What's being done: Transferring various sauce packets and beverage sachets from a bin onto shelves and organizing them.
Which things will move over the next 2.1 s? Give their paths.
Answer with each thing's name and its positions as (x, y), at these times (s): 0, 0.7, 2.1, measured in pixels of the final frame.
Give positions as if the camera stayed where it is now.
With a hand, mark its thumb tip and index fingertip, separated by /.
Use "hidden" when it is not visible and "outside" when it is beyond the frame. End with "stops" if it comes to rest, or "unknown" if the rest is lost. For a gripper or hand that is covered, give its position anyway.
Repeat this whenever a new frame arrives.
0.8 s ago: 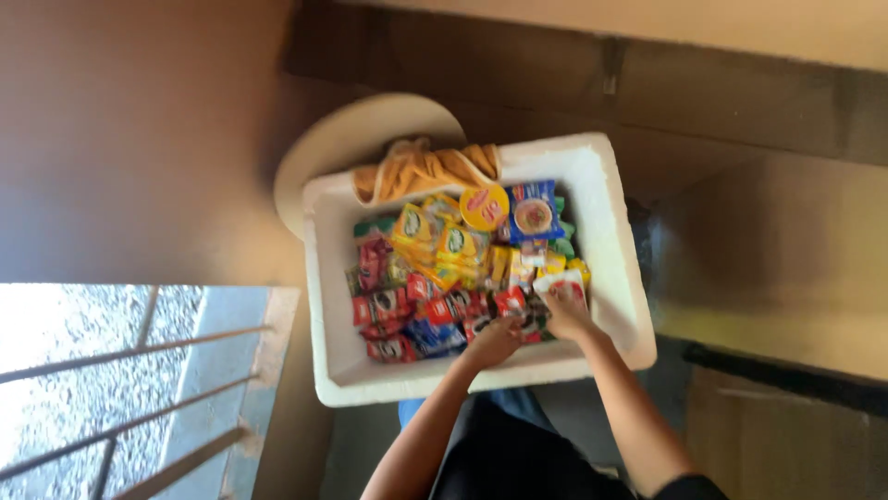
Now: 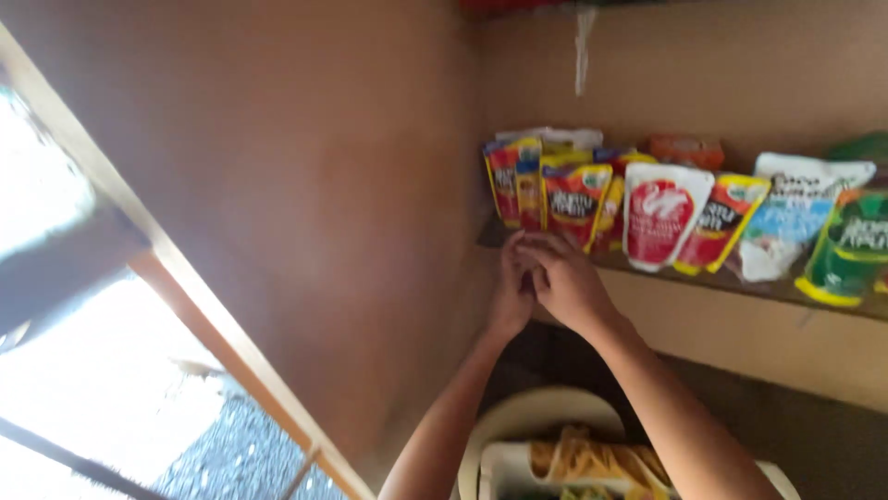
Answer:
red and yellow Datu Puti sauce pouch: (573, 203) (580, 230) (665, 488)
left hand: (534, 271)/(526, 236) (596, 257)/(565, 219) outside
right hand: (541, 270)/(523, 246) (600, 210)/(606, 202) outside

